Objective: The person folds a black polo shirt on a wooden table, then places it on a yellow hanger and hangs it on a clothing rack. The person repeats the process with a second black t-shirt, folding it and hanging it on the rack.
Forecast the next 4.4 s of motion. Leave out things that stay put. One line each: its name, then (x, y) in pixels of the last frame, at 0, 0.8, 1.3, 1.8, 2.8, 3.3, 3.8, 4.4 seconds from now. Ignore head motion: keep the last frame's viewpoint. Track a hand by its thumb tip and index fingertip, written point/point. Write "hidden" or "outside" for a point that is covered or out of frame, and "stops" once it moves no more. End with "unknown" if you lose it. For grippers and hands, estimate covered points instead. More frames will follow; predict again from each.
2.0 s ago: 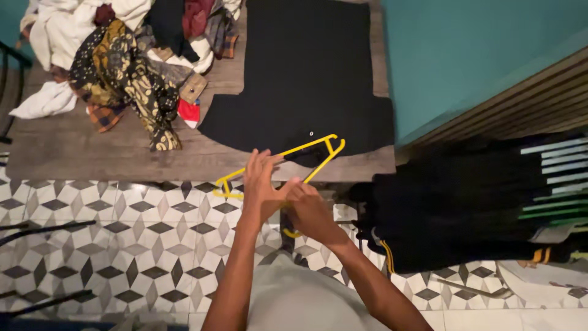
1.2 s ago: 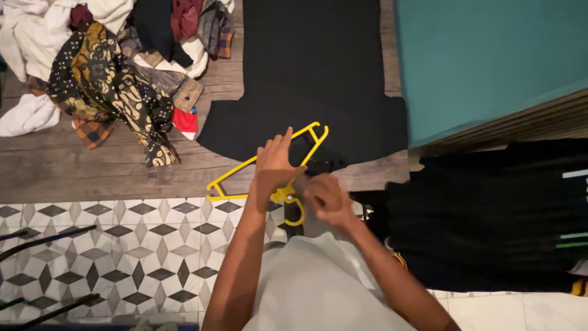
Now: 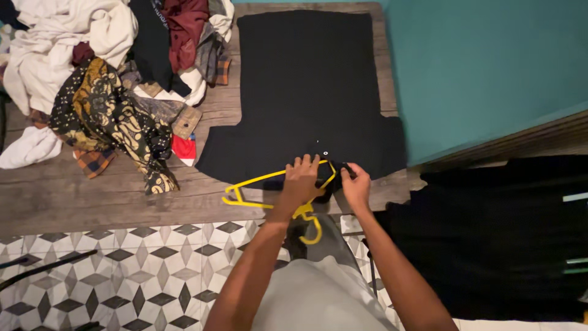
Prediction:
yellow plastic hanger: (292, 195) (304, 194) (315, 191) (316, 185) (308, 181) (309, 184) (300, 177) hidden
left hand: (322, 193)/(317, 158) (276, 210)/(274, 174) (287, 196)/(287, 164) (297, 188)/(299, 163) (307, 190)/(272, 167) (297, 168)/(289, 168) (271, 167)/(272, 168) (294, 174)/(290, 172)
right hand: (343, 169)/(343, 166) (343, 170)/(342, 168) (340, 171)/(339, 166) (324, 187)/(330, 180) (319, 187)/(317, 184) (307, 190)/(316, 189) (306, 183)/(313, 185) (309, 191)/(308, 186)

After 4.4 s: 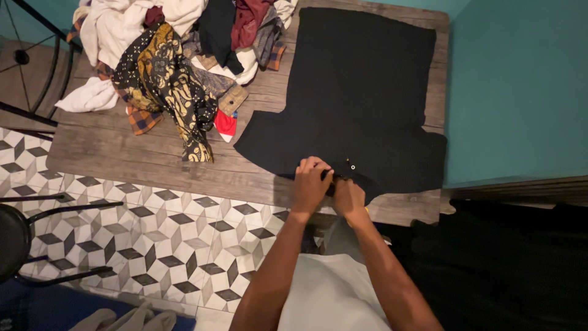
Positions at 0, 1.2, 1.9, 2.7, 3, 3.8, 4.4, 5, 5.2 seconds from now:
left hand: (331, 170)/(326, 168) (328, 191)/(334, 169) (328, 192)/(334, 170) (332, 188)/(335, 167) (346, 210)/(348, 192) (339, 208)/(346, 202) (336, 206)/(341, 199) (335, 211)/(341, 202) (333, 208)/(334, 195)
right hand: (338, 191)/(338, 185) (377, 173)/(385, 169) (383, 136)/(396, 121) (364, 192)/(376, 176) (353, 204)/(373, 184) (370, 197)/(375, 190) (377, 188)/(379, 200) (362, 196)/(377, 183) (351, 204)/(367, 182)

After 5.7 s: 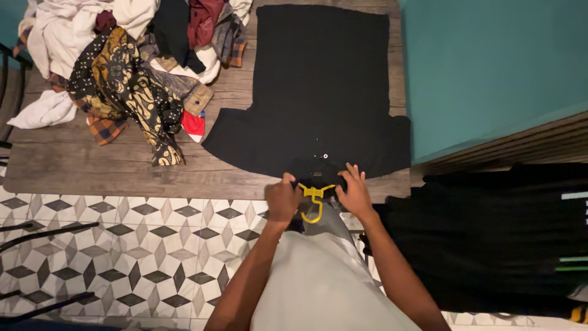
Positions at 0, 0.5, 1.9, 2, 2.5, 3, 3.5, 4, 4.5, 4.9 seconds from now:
left hand: (299, 186)/(292, 180) (300, 188)/(297, 187) (348, 164)/(344, 158) (348, 166)/(340, 165) (346, 159)/(339, 165) (334, 187)/(332, 181) (303, 176)/(296, 186) (297, 182)/(294, 181) (297, 182)/(300, 177) (297, 177)/(299, 176)
right hand: (338, 188)/(340, 174) (341, 177)/(340, 174) (352, 186)/(350, 185) (354, 184)/(351, 186) (350, 186)/(346, 188) (343, 192)/(344, 194) (344, 192)/(347, 191) (347, 188)/(349, 188) (360, 180)/(351, 175) (355, 177)/(350, 180)

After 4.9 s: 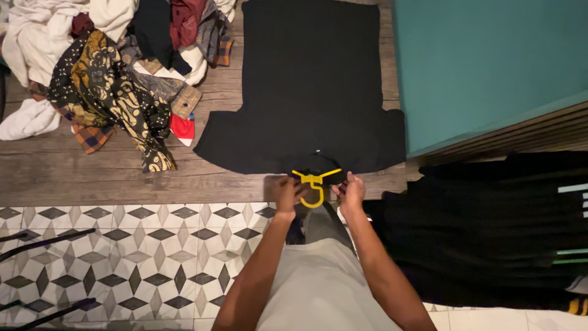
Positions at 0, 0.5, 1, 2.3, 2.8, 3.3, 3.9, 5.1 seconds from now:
left hand: (291, 176)/(294, 174) (294, 179)/(286, 178) (299, 178)/(291, 169) (312, 130)/(307, 128) (307, 132)/(306, 136) stops
right hand: (351, 172)/(346, 176) (339, 178)/(348, 172) (335, 177)/(341, 168) (327, 143)/(327, 141) (313, 135)/(315, 135) (317, 138)/(315, 140) (319, 136)/(314, 139) (313, 134)/(316, 137)

